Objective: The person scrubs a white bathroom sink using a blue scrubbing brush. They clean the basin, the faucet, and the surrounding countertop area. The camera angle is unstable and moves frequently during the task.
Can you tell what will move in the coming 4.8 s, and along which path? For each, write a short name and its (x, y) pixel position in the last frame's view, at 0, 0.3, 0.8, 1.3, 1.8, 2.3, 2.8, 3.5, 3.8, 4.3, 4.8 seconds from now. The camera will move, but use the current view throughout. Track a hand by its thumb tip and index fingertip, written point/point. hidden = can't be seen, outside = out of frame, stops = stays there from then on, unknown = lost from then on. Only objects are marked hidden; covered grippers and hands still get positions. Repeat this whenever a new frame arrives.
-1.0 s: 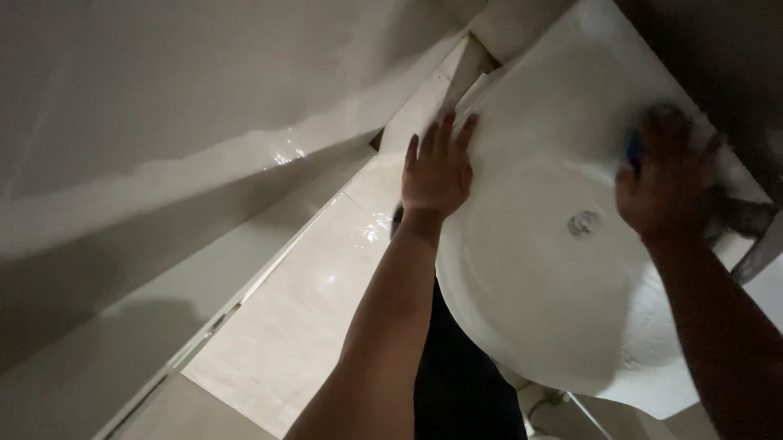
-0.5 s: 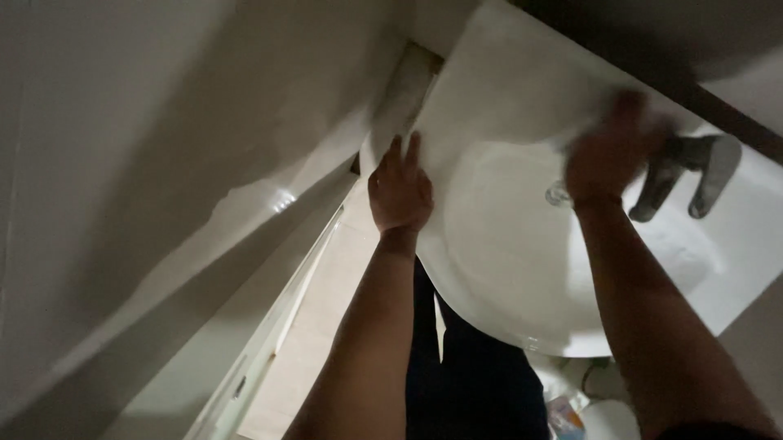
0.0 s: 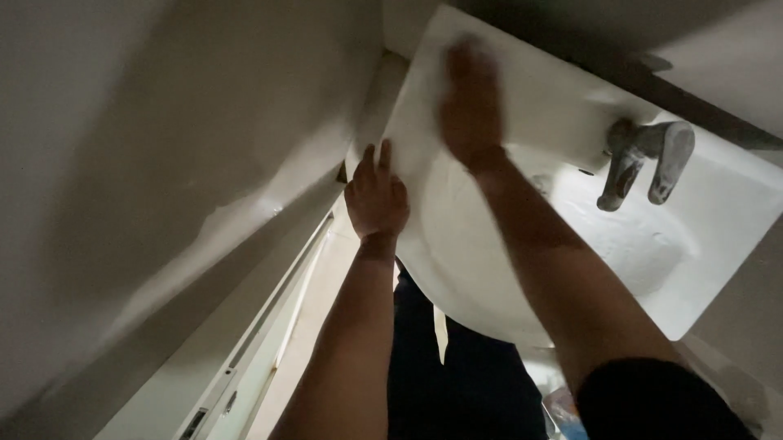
blue scrubbing brush: hidden hidden hidden hidden hidden hidden hidden hidden (447, 58) (470, 79) (492, 100)
right hand: (459, 92)/(448, 48) (579, 113)/(604, 81) (545, 118)/(561, 72) (468, 102)/(461, 60) (431, 66)/(423, 19) (532, 69)/(542, 53) (583, 98)/(598, 68) (548, 94)/(557, 61) (441, 65)/(449, 21) (563, 115)/(577, 84) (499, 99)/(510, 52)

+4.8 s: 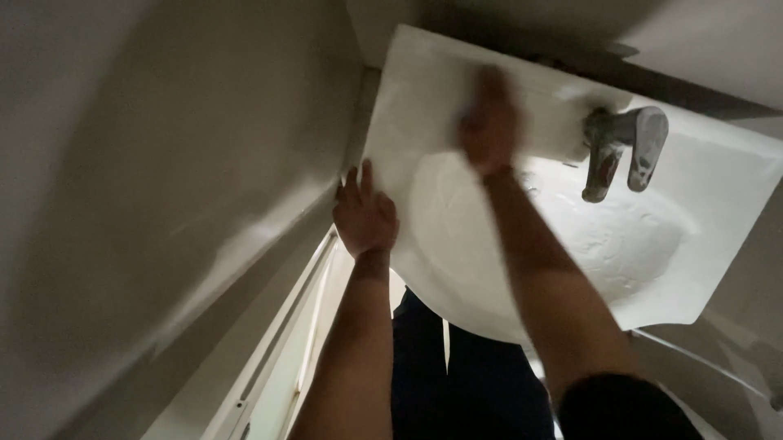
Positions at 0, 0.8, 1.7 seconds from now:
blue scrubbing brush: (471, 115) (555, 115) hidden
right hand: (478, 113)/(483, 69) (540, 109)/(571, 79) (358, 77)/(361, 31)

